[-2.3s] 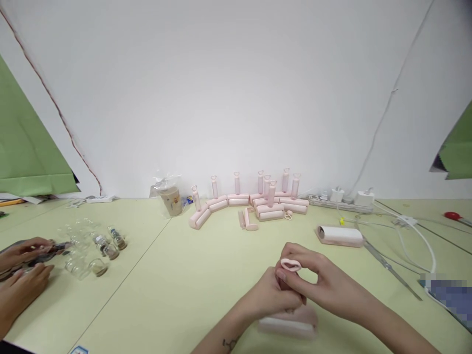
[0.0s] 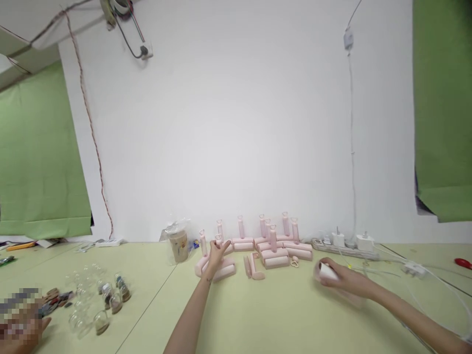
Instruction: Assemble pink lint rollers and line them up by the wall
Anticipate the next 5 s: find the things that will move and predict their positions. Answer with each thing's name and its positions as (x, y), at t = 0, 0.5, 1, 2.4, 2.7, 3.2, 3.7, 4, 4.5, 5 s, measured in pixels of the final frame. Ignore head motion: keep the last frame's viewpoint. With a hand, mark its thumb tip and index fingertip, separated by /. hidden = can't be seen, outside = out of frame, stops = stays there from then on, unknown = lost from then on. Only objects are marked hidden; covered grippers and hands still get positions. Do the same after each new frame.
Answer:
white adhesive paper roll: (333, 276) (303, 317) (308, 320) (283, 335) outside (277, 350) (272, 323) (277, 330) (277, 330) (277, 334)
translucent pink roller cover: (339, 291) (305, 321) (305, 321) (264, 287) stops
round pink roll end cap: hidden hidden hidden hidden hidden (310, 344) (284, 347) outside outside outside
left hand: (223, 238)/(221, 236) (277, 281)/(266, 271) (315, 298)/(300, 281) (277, 326)/(266, 292) (283, 328)/(281, 312) (277, 319)/(276, 308) (259, 297)/(272, 306) (264, 302)/(281, 318) (262, 306)/(283, 320) (265, 305)/(286, 317)
right hand: (321, 277)/(320, 268) (297, 295)/(290, 292) (310, 300)/(296, 298) unknown

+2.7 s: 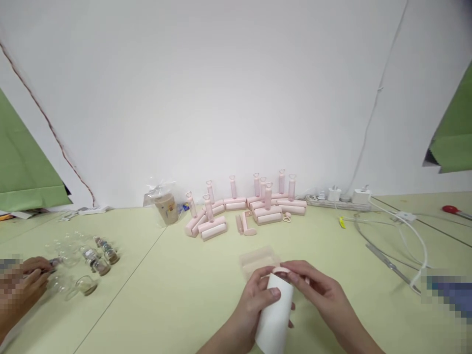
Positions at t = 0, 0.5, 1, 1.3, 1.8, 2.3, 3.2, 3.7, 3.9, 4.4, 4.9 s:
white adhesive paper roll: (274, 315) (272, 309) (266, 282) (272, 291) (271, 289) (271, 295) (227, 264) (267, 252) (267, 256) (288, 294) (302, 312)
pink roller frame: (246, 225) (246, 225) (246, 225) (246, 225) (246, 225) (246, 225) (260, 216) (271, 235) (270, 237) (306, 297) (317, 315)
round pink roll end cap: (280, 270) (275, 271) hidden hidden hidden hidden hidden hidden hidden (291, 274) hidden
round pink roll end cap: hidden (305, 300) (279, 307) (281, 322) (280, 320) (280, 326) (235, 284) hidden hidden hidden hidden
left hand: (279, 289)/(275, 270) (272, 279)/(270, 266) (252, 257)/(265, 264) (258, 262)/(275, 276) (254, 264)/(276, 276) (257, 264)/(279, 273) (225, 236)/(229, 244) (252, 226)/(254, 225) (260, 232)/(249, 225) (310, 318)/(289, 269) (306, 328)/(303, 284)
right hand: (290, 274)/(284, 267) (294, 280)/(280, 270) (289, 308)/(278, 300) (287, 312)/(275, 307) (288, 317)/(276, 309) (282, 322)/(275, 313) (254, 212)/(253, 214) (276, 235)/(270, 243) (275, 238)/(269, 244) (313, 294)/(295, 285) (326, 322)/(312, 312)

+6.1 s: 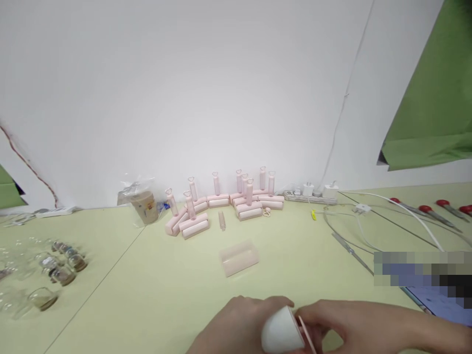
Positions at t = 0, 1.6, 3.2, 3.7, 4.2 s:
white adhesive paper roll: (282, 332) (262, 287) hidden (267, 308) (271, 308)
translucent pink roller cover: (239, 258) (263, 292) hidden (265, 312) (270, 312)
pink roller frame: (305, 334) (256, 272) hidden (264, 292) (266, 291)
translucent pink handle tube: (222, 220) hidden (271, 263) (272, 264) (276, 269)
left hand: outside/(293, 328) (252, 300)/(247, 251) unknown

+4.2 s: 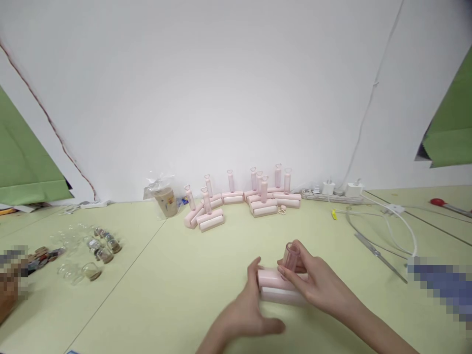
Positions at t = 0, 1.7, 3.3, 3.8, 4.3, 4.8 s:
white adhesive paper roll: (283, 295) (294, 302) (300, 299) (307, 303) (299, 301) (305, 304)
translucent pink roller cover: (283, 299) (293, 306) hidden (306, 307) (300, 306) (307, 307)
pink roller frame: (279, 280) (295, 288) (302, 290) (304, 287) (300, 287) (299, 291)
translucent pink handle tube: (289, 260) (300, 259) (308, 286) (309, 272) (303, 271) (305, 271)
left hand: (277, 326)/(254, 258) (286, 306)/(263, 261) outside/(295, 294) (298, 310)/(290, 274) (292, 311)/(284, 276) (299, 321)/(284, 291)
right hand: (282, 265)/(292, 265) (290, 267)/(297, 267) (300, 286)/(307, 288) (306, 275)/(308, 271) (318, 274)/(302, 272) (307, 280)/(302, 277)

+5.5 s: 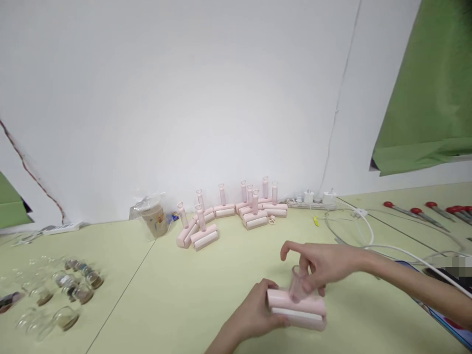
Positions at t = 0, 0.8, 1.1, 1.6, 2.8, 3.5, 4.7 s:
white adhesive paper roll: (297, 317) (264, 297) (263, 293) (263, 293) (262, 289) (261, 296) (218, 231)
translucent pink roller cover: (298, 323) (264, 301) (263, 297) (263, 297) (261, 292) (261, 300) (218, 233)
pink roller frame: (296, 302) (266, 286) (267, 282) (267, 282) (265, 279) (265, 286) (218, 226)
translucent pink handle tube: (299, 282) (263, 262) (261, 260) (259, 259) (257, 259) (260, 264) (218, 214)
pink hanging loop cap: (272, 219) (268, 230) (263, 243) (258, 244) (258, 244) (260, 251) (216, 201)
left hand: (287, 328)/(276, 290) (276, 269)/(264, 239) (268, 269)/(272, 274) (267, 269)/(270, 272) (269, 269)/(268, 271) (273, 272)/(274, 264) (192, 244)/(182, 232)
right hand: (299, 278)/(285, 262) (267, 221)/(265, 231) (263, 235)/(260, 245) (254, 248)/(254, 257) (251, 254)/(230, 246) (253, 257)/(245, 254) (223, 229)/(222, 223)

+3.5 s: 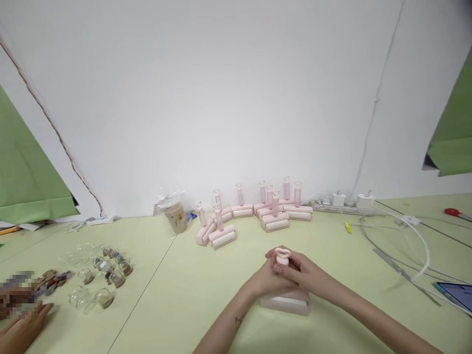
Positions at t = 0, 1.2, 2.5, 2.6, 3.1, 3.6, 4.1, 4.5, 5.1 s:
pink lint roller: (222, 234) (213, 235) (206, 226) stops
white adhesive paper roll: (285, 304) (236, 231) (241, 230) (241, 230) (242, 235) (267, 279) (276, 292) (276, 295) (271, 250)
translucent pink roller cover: (285, 308) (236, 233) (243, 233) (243, 233) (244, 238) (268, 282) (278, 297) (277, 299) (245, 260)
pink roller frame: (289, 294) (235, 225) (239, 223) (239, 223) (239, 229) (263, 269) (274, 282) (272, 283) (284, 242)
translucent pink handle tube: (282, 269) (235, 213) (236, 210) (236, 210) (238, 218) (263, 253) (273, 265) (273, 268) (323, 266)
pink hanging loop cap: (282, 256) (234, 201) (234, 199) (234, 199) (236, 206) (260, 238) (273, 248) (274, 252) (369, 284)
thin metal tweezers: (402, 272) (402, 272) (402, 272) (402, 272) (402, 272) (371, 279) (341, 286) (321, 317) (344, 308)
left hand: (297, 279)/(298, 271) (210, 242)/(200, 230) (293, 275)/(288, 253) (259, 244)/(255, 231) (237, 239)/(234, 232) (260, 285)/(251, 264) (267, 301)/(259, 276) (269, 302)/(260, 276) (242, 266)/(224, 242)
right hand: (274, 261)/(265, 257) (241, 229)/(239, 223) (303, 275)/(298, 274) (302, 275)/(297, 275) (305, 272)/(296, 271) (335, 242)/(333, 234) (331, 249)/(333, 260) (270, 273)/(270, 273) (304, 269)/(297, 258)

